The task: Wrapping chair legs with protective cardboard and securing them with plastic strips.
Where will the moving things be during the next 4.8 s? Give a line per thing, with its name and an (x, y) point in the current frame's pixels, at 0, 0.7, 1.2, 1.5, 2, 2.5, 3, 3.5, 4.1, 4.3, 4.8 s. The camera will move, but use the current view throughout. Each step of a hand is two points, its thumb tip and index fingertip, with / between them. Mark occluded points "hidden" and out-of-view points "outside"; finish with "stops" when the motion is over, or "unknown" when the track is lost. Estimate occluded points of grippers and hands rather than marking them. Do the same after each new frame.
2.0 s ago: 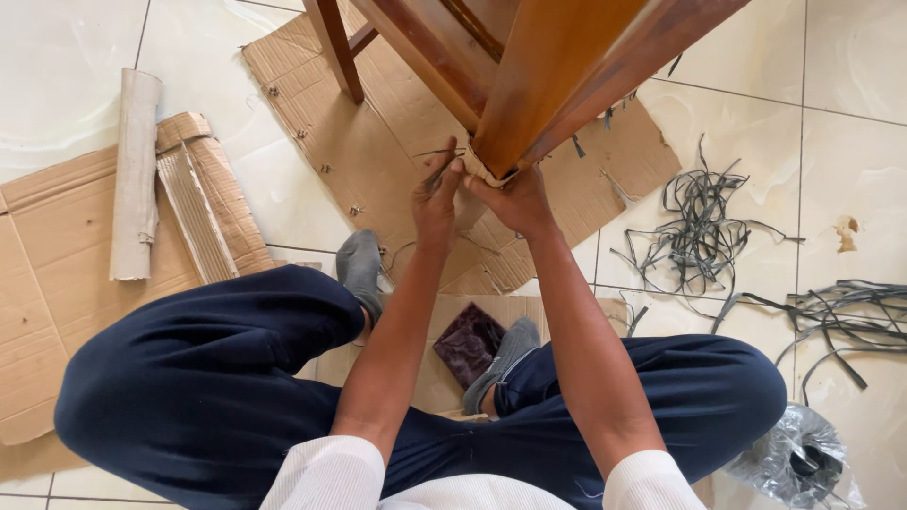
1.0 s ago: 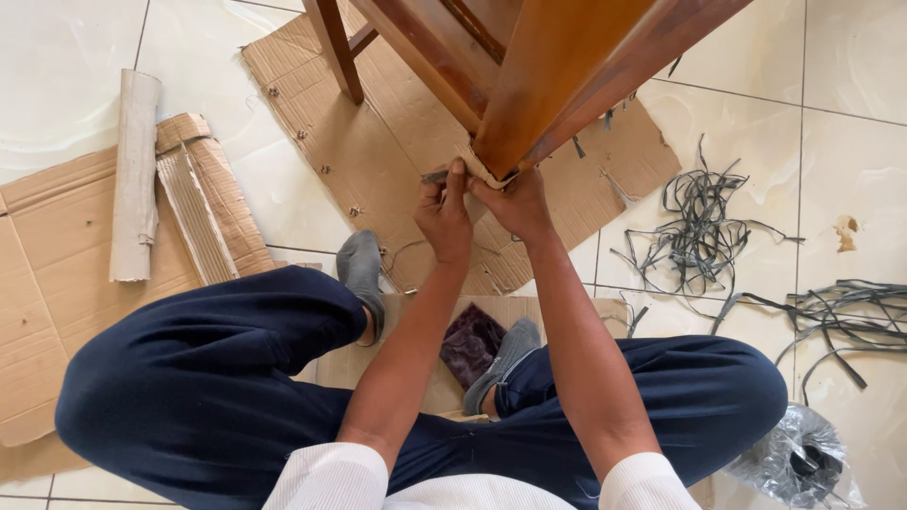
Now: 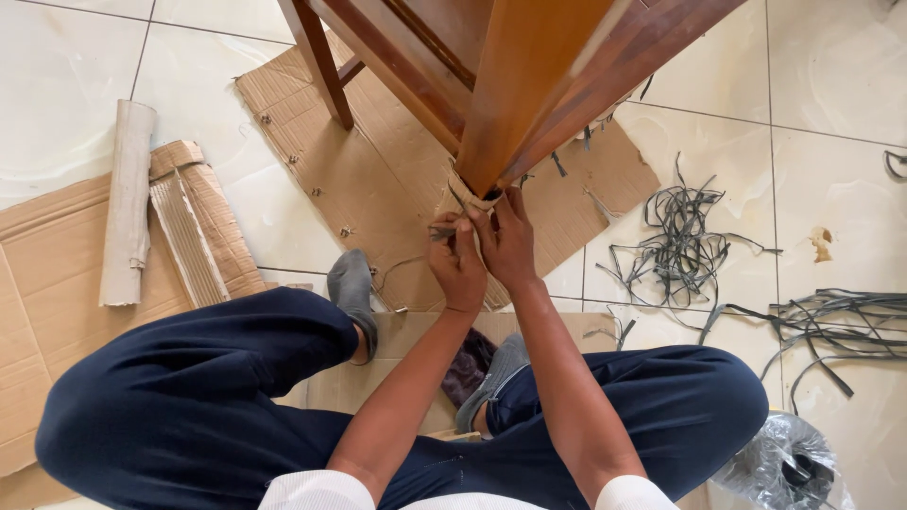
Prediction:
left hand: (465, 223)/(467, 222) (478, 224)/(480, 225) (480, 226)/(479, 226) (485, 234)/(479, 236) (485, 249)/(480, 247) (471, 235)/(471, 236) (474, 232)/(467, 238) (446, 221)/(465, 225) (462, 220)/(466, 223) (460, 223)/(463, 220) (462, 227)/(459, 217)
right hand: (473, 206)/(483, 190) (499, 197)/(504, 202) (491, 212)/(489, 220) (487, 217)/(484, 217) (487, 219)/(482, 219) (486, 226)/(482, 226) (491, 232)/(488, 221) (481, 229)/(482, 222) stops

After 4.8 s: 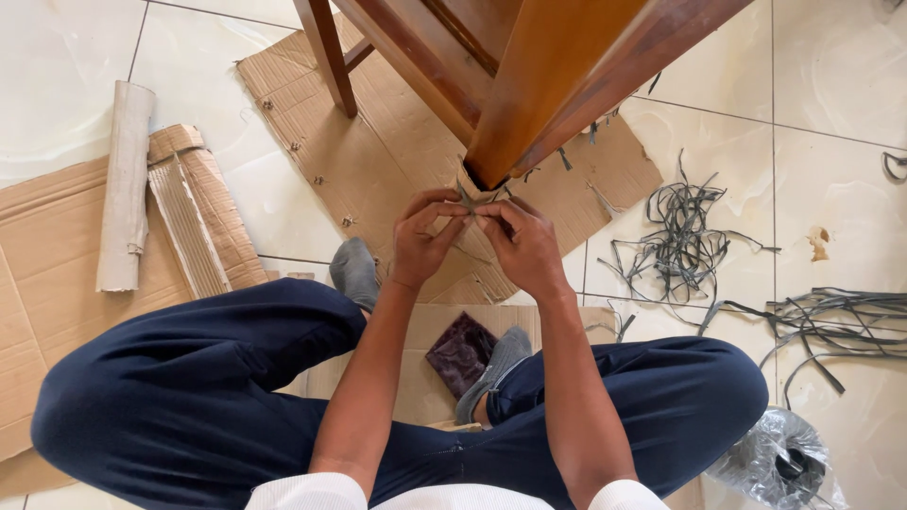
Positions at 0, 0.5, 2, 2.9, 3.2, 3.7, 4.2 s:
right hand: (481, 219)/(481, 210) (494, 215)/(500, 210) (505, 212)/(502, 211) (489, 215)/(485, 202) (489, 214)/(488, 204) stops

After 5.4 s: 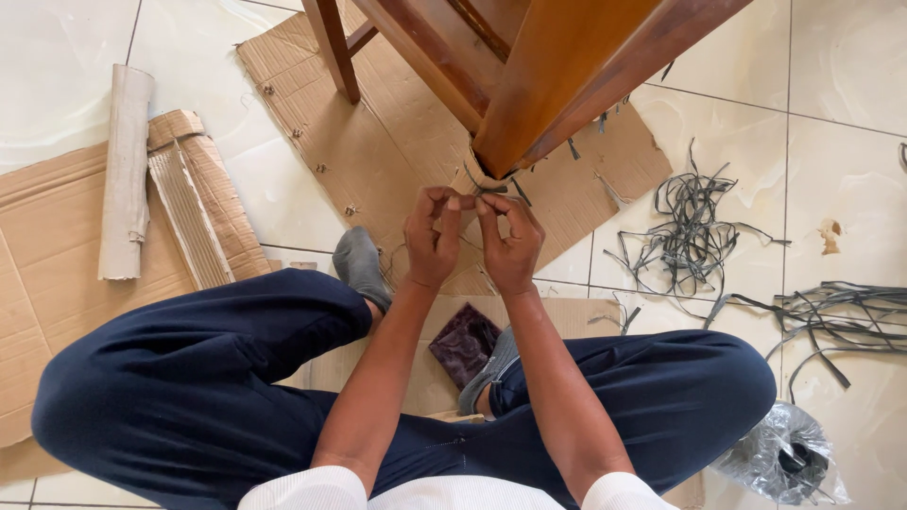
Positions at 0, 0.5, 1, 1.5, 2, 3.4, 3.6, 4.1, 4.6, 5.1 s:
dark grey plastic strip: hidden hidden hidden hidden hidden (629, 255) (629, 255) (624, 262) (609, 253) (568, 243)
left hand: (454, 199)/(456, 198) (475, 204)/(473, 192) (475, 202)/(474, 192) (473, 197)/(470, 189) (465, 189)/(461, 181) (535, 285)/(529, 269) (523, 300)/(523, 277) (522, 307)/(521, 283) (522, 303)/(520, 282) (532, 266)/(529, 258)
right hand: (481, 202)/(486, 197) (487, 200)/(486, 202) (490, 199)/(490, 201) (493, 209)/(497, 204) (489, 219)/(492, 218) (606, 266)/(608, 266) (619, 260)/(629, 264) (630, 267)/(640, 261) (604, 255)/(607, 257) (567, 250)/(567, 247)

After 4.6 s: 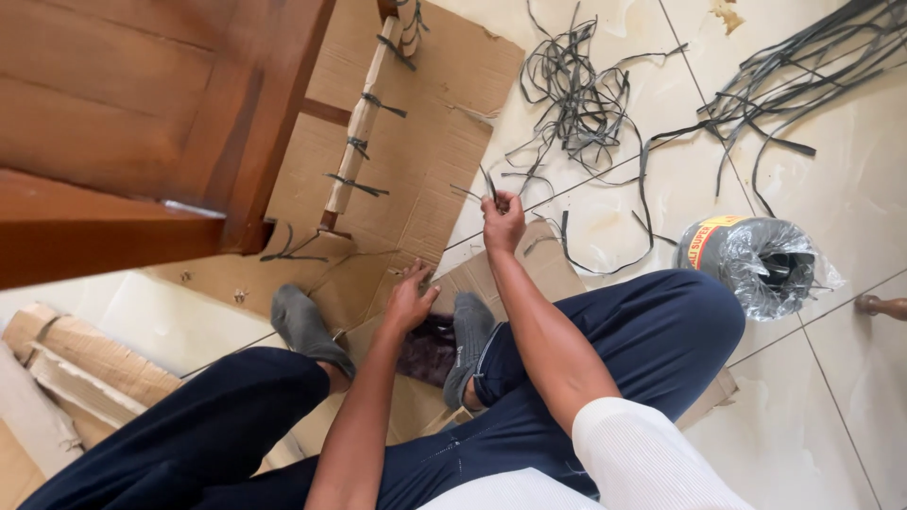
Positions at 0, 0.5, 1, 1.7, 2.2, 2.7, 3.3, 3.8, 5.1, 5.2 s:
dark grey plastic strip: (490, 191) (427, 222) (386, 256) (346, 269) (362, 211) (312, 227) (257, 229) (208, 230) (234, 270) (239, 272)
left hand: (437, 289)/(428, 267) (411, 261)/(409, 252) (362, 259)/(367, 254) (344, 271)/(345, 269) (301, 276)/(234, 250) (313, 254)/(265, 243) (308, 252)/(278, 235) (253, 259)/(260, 226) (249, 263)/(256, 268) (259, 264)/(265, 268)
right hand: (487, 195)/(494, 194) (430, 229)/(431, 223) (406, 255)/(406, 249) (352, 265)/(361, 272) (381, 207)/(381, 213) (323, 227)/(321, 231) (270, 297)/(267, 261) (272, 282)/(264, 258) (316, 247)/(316, 249) (307, 253)/(311, 255)

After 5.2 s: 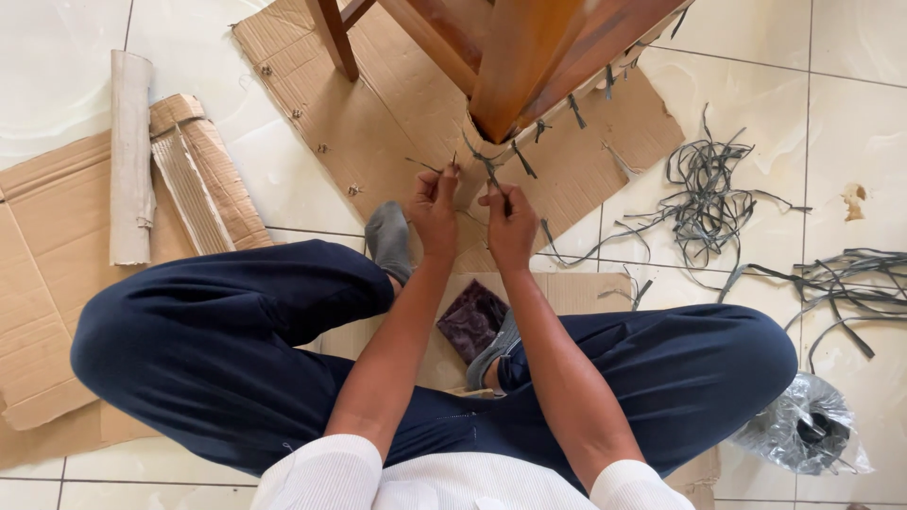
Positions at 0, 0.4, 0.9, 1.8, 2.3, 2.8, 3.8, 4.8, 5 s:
dark grey plastic strip: (432, 169) (464, 192) (474, 187) (471, 193) (465, 187) (470, 179) stops
left hand: (446, 173)/(446, 179) (463, 185)/(461, 182) (471, 188)/(466, 187) (458, 198)/(457, 192) (454, 191)/(450, 188) (449, 167)/(460, 175) (464, 191)/(469, 182) (450, 168)/(448, 168) (450, 167)/(448, 167)
right hand: (495, 188)/(491, 191) (480, 199)/(479, 191) (469, 212)/(469, 212) (477, 184)/(481, 188) (474, 192)/(472, 181) (476, 192)/(478, 188) (477, 192)/(478, 187) (482, 194)/(488, 190) (484, 194)/(490, 191)

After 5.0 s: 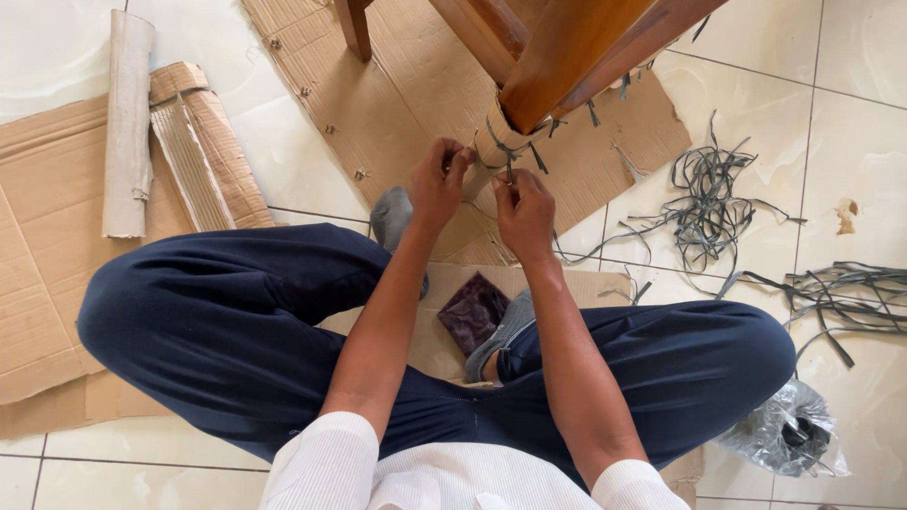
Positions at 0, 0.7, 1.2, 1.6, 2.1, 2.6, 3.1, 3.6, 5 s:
left hand: (464, 152)/(462, 152) (462, 163)/(463, 163) (482, 183)/(480, 180) (470, 165)/(479, 158) (476, 174)/(483, 158) (477, 171)/(477, 162) (477, 170)/(477, 161) (477, 169)/(475, 160) (468, 158)/(470, 161)
right hand: (498, 181)/(504, 179) (501, 187)/(495, 182) (488, 181)/(488, 167) (490, 178)/(492, 166) (489, 178)/(492, 169) (490, 174)/(499, 170) (491, 174)/(494, 165) (488, 175)/(491, 167) (484, 177)/(488, 170)

